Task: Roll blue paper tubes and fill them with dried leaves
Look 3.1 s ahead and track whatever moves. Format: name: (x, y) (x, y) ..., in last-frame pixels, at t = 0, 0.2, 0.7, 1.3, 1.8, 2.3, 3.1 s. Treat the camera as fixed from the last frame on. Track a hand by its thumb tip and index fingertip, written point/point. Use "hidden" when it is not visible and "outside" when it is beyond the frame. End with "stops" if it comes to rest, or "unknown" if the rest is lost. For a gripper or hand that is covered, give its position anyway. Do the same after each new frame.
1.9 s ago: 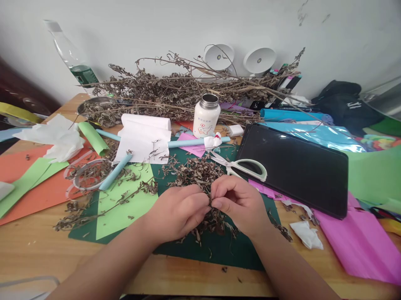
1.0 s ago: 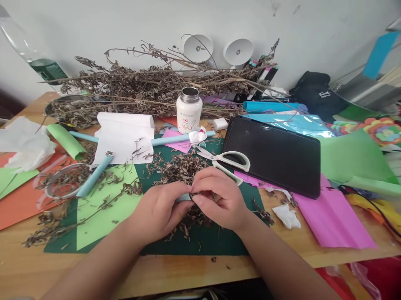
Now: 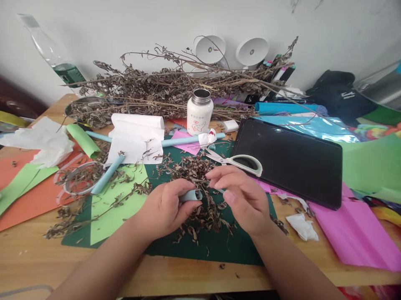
light blue paper tube: (190, 196) (191, 199) (194, 200) (211, 218) (196, 210) (275, 261) (275, 248)
long translucent glue stick: (220, 190) (220, 190) (220, 190) (220, 190) (220, 190) (258, 163) hidden
left hand: (196, 202)/(194, 188) (198, 205)/(196, 192) (201, 209)/(196, 200) (214, 223)/(216, 216) (206, 227)/(212, 216) (310, 290)/(279, 279) (302, 266)/(278, 261)
right hand: (221, 194)/(209, 191) (214, 204)/(201, 199) (221, 211)/(205, 206) (223, 227)/(209, 226) (289, 198)/(278, 196) (272, 189)/(271, 196) outside

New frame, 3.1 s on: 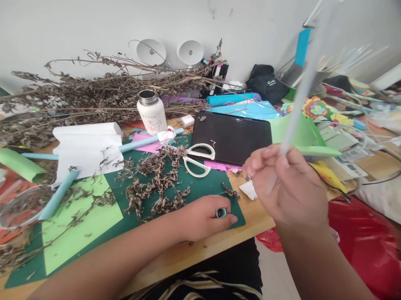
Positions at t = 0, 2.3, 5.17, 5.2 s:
long translucent glue stick: (300, 104) (237, 211) (252, 207) (252, 202)

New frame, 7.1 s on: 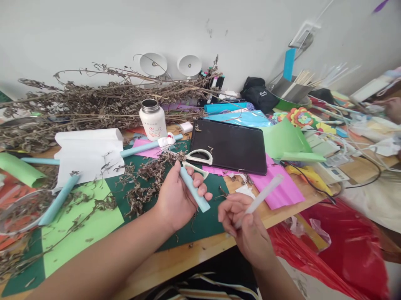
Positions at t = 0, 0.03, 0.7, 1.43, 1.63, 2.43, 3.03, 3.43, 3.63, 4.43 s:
light blue paper tube: (194, 188) (194, 188) (196, 203) (171, 204) (154, 209) (166, 181) (175, 163) (176, 182) (190, 183) (219, 198)
long translucent glue stick: (260, 198) (261, 199) (241, 178) (253, 196) stops
pinch of dried leaves: hidden hidden hidden hidden hidden hidden (196, 158) (204, 168) (209, 174) (229, 198)
left hand: (182, 164)/(191, 175) (181, 164)/(190, 175) (201, 182)/(200, 198) (187, 205)/(177, 214) (166, 207)/(160, 219) (31, 184)/(11, 199) (163, 148)/(161, 147) (178, 157)/(183, 161) (187, 164)/(192, 172) (224, 202)/(225, 200)
right hand: (245, 213)/(227, 200) (248, 213)/(230, 201) (253, 193)/(248, 181) (189, 200)/(185, 200) (173, 203)/(172, 203) (183, 157)/(180, 168) (190, 159)/(194, 157) (210, 162)/(203, 165) (216, 184)/(204, 181) (234, 203)/(226, 191)

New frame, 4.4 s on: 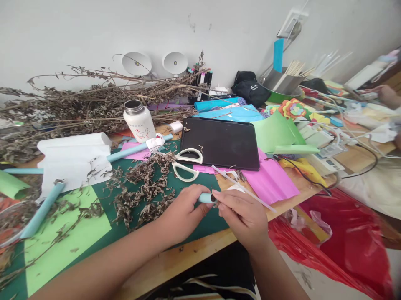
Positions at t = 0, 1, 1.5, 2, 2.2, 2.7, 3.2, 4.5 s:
light blue paper tube: (206, 198) (205, 211) hidden hidden hidden hidden hidden hidden
pinch of dried leaves: (214, 198) (222, 208) (226, 213) (228, 213) (229, 214) (232, 214) (212, 215) (231, 201)
left hand: (211, 202)/(213, 200) (213, 210)/(212, 220) (211, 215)/(208, 227) (209, 212)/(214, 222) (210, 209)/(210, 222) (207, 216)/(208, 218) (204, 209)/(213, 219) (217, 223)/(215, 215)
right hand: (221, 203)/(209, 191) (220, 216)/(207, 212) (216, 215)/(212, 215) (220, 224)/(208, 223) (226, 222)/(210, 208) (234, 209)/(228, 209) (209, 216)/(205, 219) (225, 199)/(224, 193)

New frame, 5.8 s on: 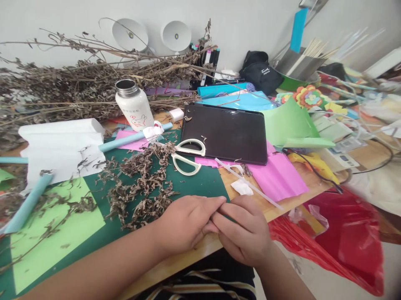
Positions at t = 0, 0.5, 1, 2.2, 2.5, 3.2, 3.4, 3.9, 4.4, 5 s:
light blue paper tube: hidden hidden hidden (214, 215) hidden hidden hidden hidden (208, 206) (199, 208)
pinch of dried leaves: (216, 216) (213, 216) (210, 216) (215, 214) hidden hidden hidden (214, 206) (209, 206) (204, 207)
left hand: (218, 230)/(228, 201) (213, 223)/(229, 211) (222, 229)/(226, 221) (209, 218)/(216, 217) (206, 219)/(218, 219) (207, 221)/(208, 220) (205, 229)/(208, 221) (205, 216)/(213, 213) (204, 213)/(210, 203) (205, 215)/(206, 204)
right hand: (218, 223)/(210, 220) (220, 224)/(214, 220) (213, 220)/(216, 220) (210, 220)/(225, 211) (207, 219)/(219, 217) (205, 220)/(219, 224) (205, 219)/(219, 221) (218, 207)/(217, 202) (224, 203)/(220, 206) (214, 208)/(209, 210)

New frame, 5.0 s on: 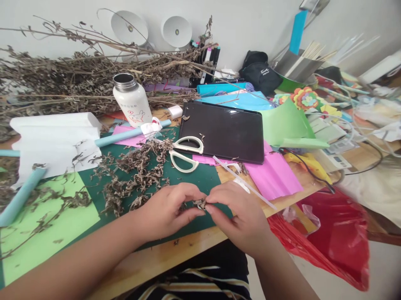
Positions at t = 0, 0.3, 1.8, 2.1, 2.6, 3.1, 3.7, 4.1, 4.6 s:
left hand: (201, 211)/(203, 200) (199, 217)/(203, 219) (199, 212)/(209, 207) (205, 207)/(210, 202) (204, 205)/(204, 204) (204, 203)/(203, 205) (200, 203)/(199, 206) (203, 211)/(201, 206) (203, 213)/(204, 198)
right hand: (210, 204)/(205, 206) (213, 210)/(205, 216) (208, 217)/(200, 209) (211, 216)/(203, 212) (196, 222)/(205, 194) (203, 210)/(198, 215) (204, 211)/(199, 210) (199, 214)/(205, 198) (192, 213)/(188, 195)

